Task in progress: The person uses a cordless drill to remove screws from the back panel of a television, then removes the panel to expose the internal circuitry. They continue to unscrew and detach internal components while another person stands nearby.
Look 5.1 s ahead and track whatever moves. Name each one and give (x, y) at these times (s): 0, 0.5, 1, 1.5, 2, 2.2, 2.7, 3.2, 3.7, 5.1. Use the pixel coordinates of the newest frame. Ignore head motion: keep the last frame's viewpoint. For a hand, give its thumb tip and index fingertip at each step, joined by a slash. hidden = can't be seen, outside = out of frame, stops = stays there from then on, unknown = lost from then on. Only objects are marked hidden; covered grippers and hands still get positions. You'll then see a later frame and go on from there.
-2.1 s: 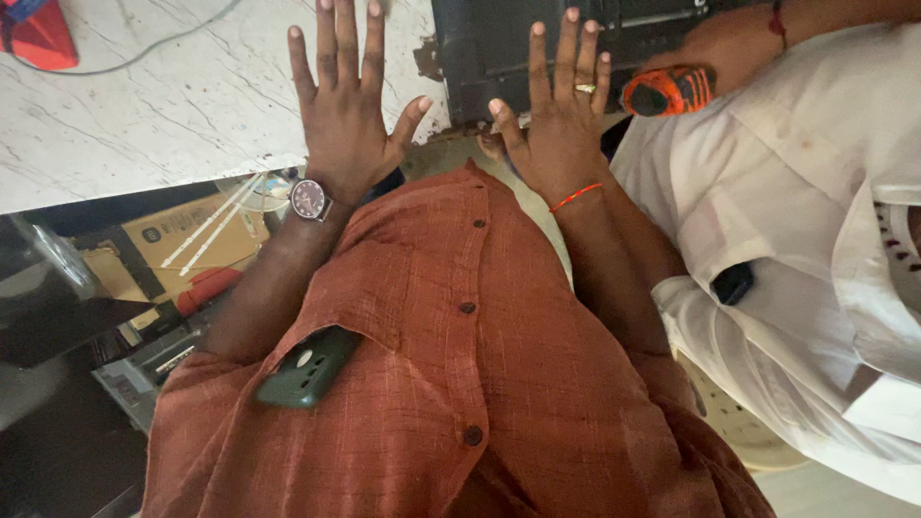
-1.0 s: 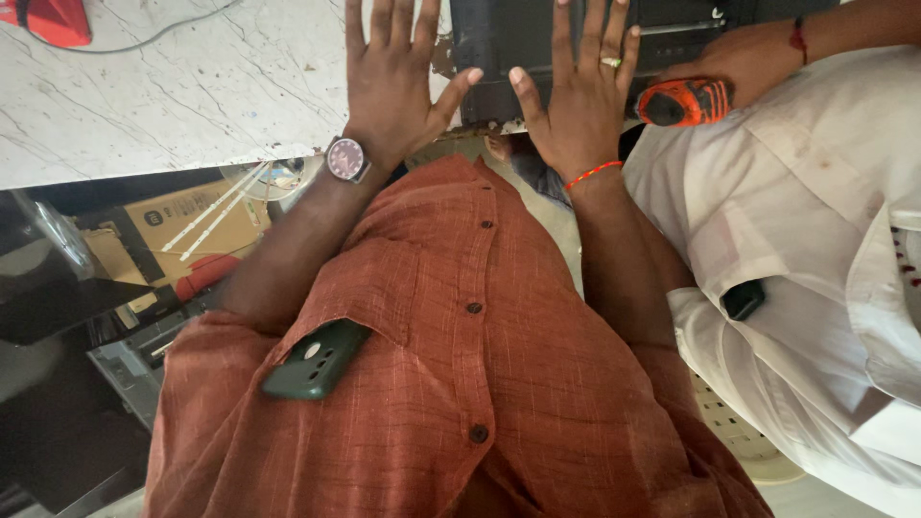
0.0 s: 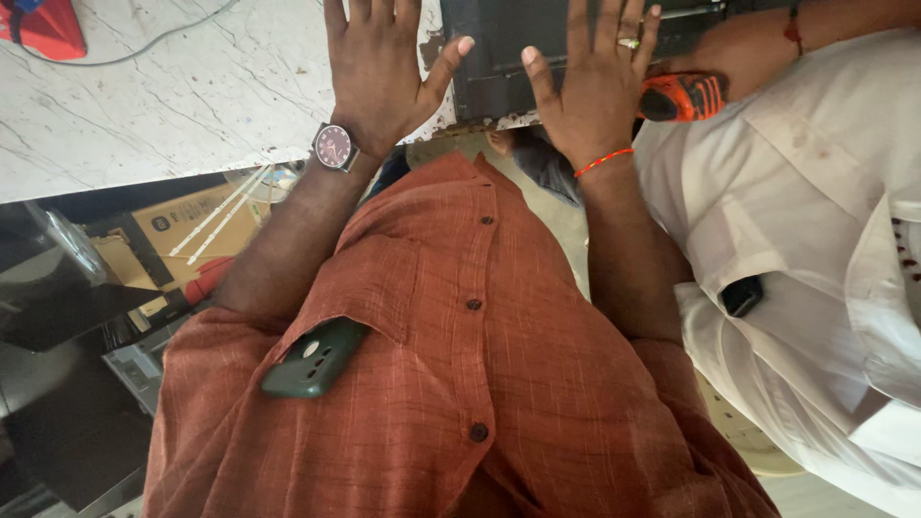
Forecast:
left hand: (462, 46)/outside (451, 44)/outside (446, 45)/outside (457, 52)/outside (456, 80)/(409, 16) (450, 98)/(415, 25) (424, 110)/(418, 47) (424, 110)/(401, 54) (490, 123)/(484, 30) (442, 105)/(432, 41)
right hand: (526, 51)/outside (517, 61)/outside (518, 66)/outside (513, 78)/(562, 8) (505, 105)/(537, 36) (499, 117)/(525, 50) (491, 101)/(498, 32) (485, 74)/(507, 9) (500, 102)/(519, 31) (459, 136)/(464, 82)

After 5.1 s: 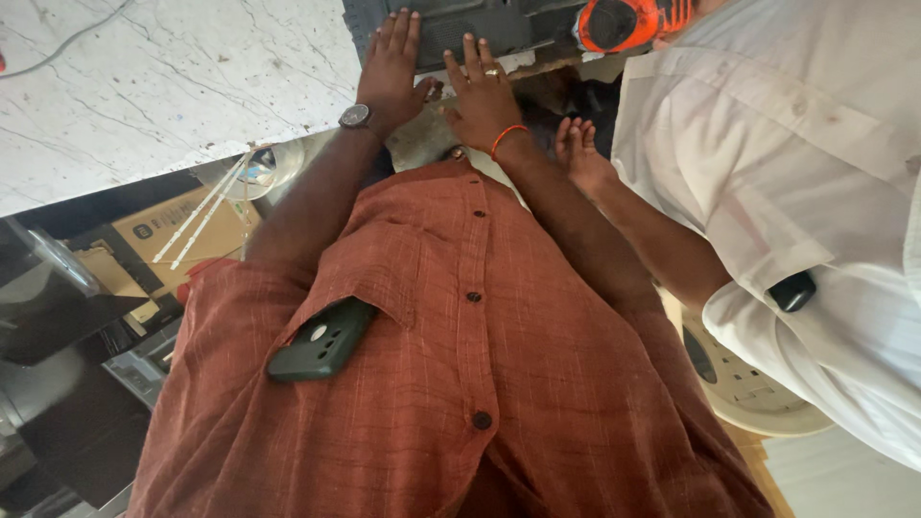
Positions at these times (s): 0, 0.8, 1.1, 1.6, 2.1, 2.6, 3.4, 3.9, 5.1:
orange cordless drill: (630, 22) (641, 18) (610, 27) (589, 98) (588, 109) (597, 168) (580, 157) (583, 155) (587, 126)
left hand: (431, 80)/(412, 12) (619, 58)/outside (597, 62)/outside (557, 110)/(577, 56) (551, 122)/(551, 66) (527, 116)/(516, 85) (517, 105)/(498, 52) (519, 107)/(498, 52) (505, 105)/(510, 95)
right hand: (451, 111)/(450, 53) (585, 89)/(612, 30) (633, 95)/outside (582, 125)/(579, 67) (587, 141)/(589, 112) (597, 179)/(596, 140) (570, 167)/(579, 144) (570, 166)/(580, 147) (582, 143)/(589, 121)

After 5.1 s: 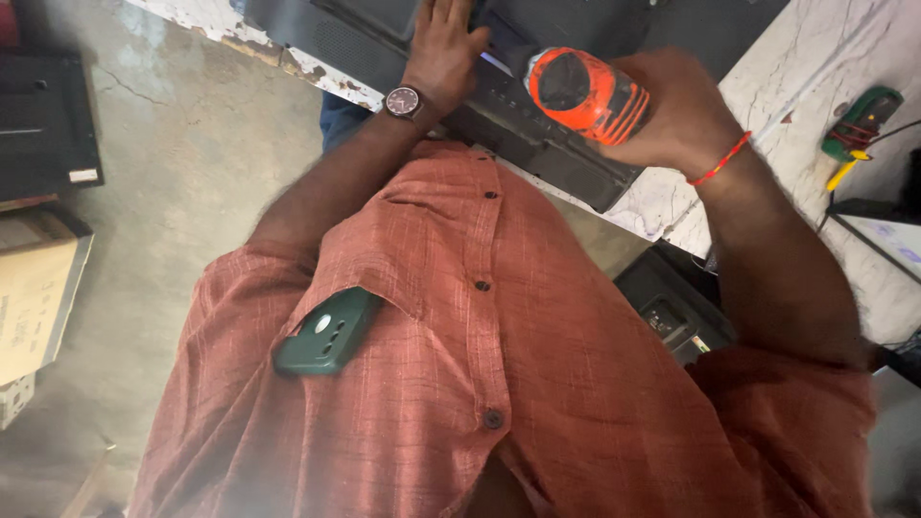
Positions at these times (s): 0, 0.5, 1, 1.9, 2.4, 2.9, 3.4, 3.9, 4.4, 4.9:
orange cordless drill: (583, 95) (599, 109) (663, 180) (650, 183) (650, 184) (647, 184) (644, 184) (637, 167) (642, 164) (635, 173)
left hand: (470, 59)/(476, 43) (471, 53)/(478, 36) (479, 52)/(474, 19) (495, 92)/(502, 85) (508, 105)/(506, 93) (507, 105)/(505, 91) (508, 107)/(506, 92) (545, 107)/(550, 88) (553, 99)/(551, 88) (554, 103)/(555, 88)
right hand: (582, 129)/(593, 94) (591, 151)/(599, 109) (644, 214)/(651, 172) (635, 214)/(644, 186) (634, 214)/(644, 190) (631, 218)/(642, 191) (632, 213)/(645, 195) (631, 185)/(644, 169) (633, 184)/(649, 162) (625, 206)/(641, 185)

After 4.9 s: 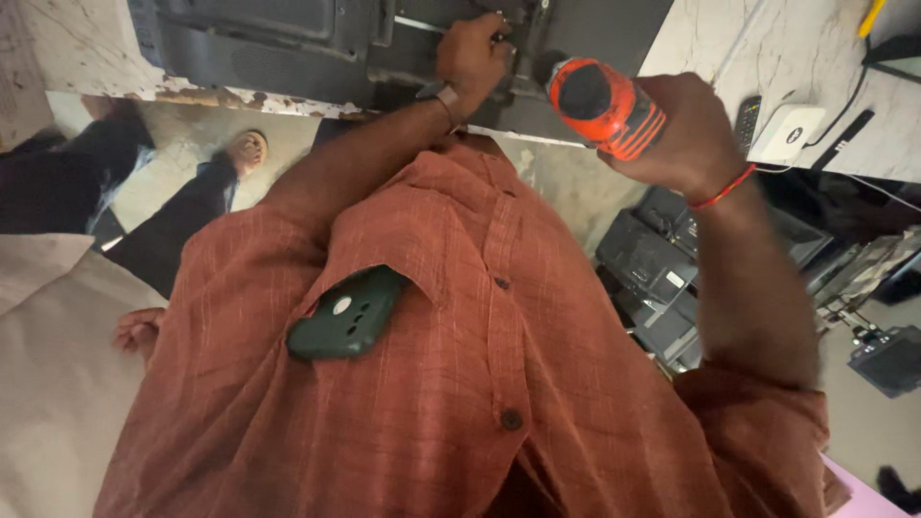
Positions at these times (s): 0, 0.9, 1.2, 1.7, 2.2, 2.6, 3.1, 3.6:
orange cordless drill: (604, 107) (749, 146) (722, 143) (706, 106) (745, 21) outside outside (841, 66)
black TV back cover with brackets: (458, 7) (458, 7) (458, 7) (458, 7) (458, 7) outside outside outside
left hand: (509, 43)/(506, 26) (457, 59)/(447, 57) (471, 65)/(459, 65) (450, 6)/(438, 21) outside outside outside outside
right hand: (601, 147)/(615, 117) (728, 180)/(738, 159) (705, 177)/(713, 142) (685, 141)/(697, 110) (700, 66)/(725, 37) (711, 2)/outside (743, 27)/outside (766, 111)/(792, 75)

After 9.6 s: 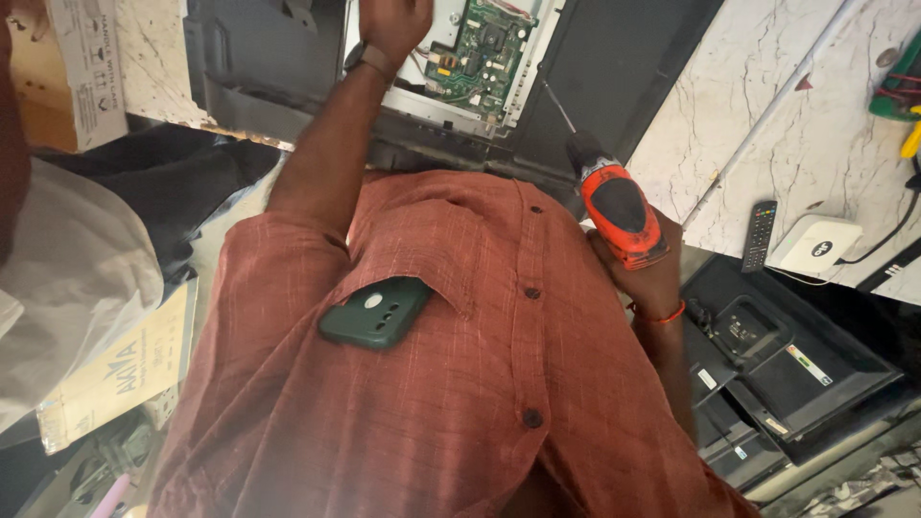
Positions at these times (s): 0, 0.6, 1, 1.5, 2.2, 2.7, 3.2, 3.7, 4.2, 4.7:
black taped power cable: hidden (390, 23) (403, 29) (396, 27) (386, 23) (385, 20) (385, 21) (378, 19) (378, 19) (371, 16)

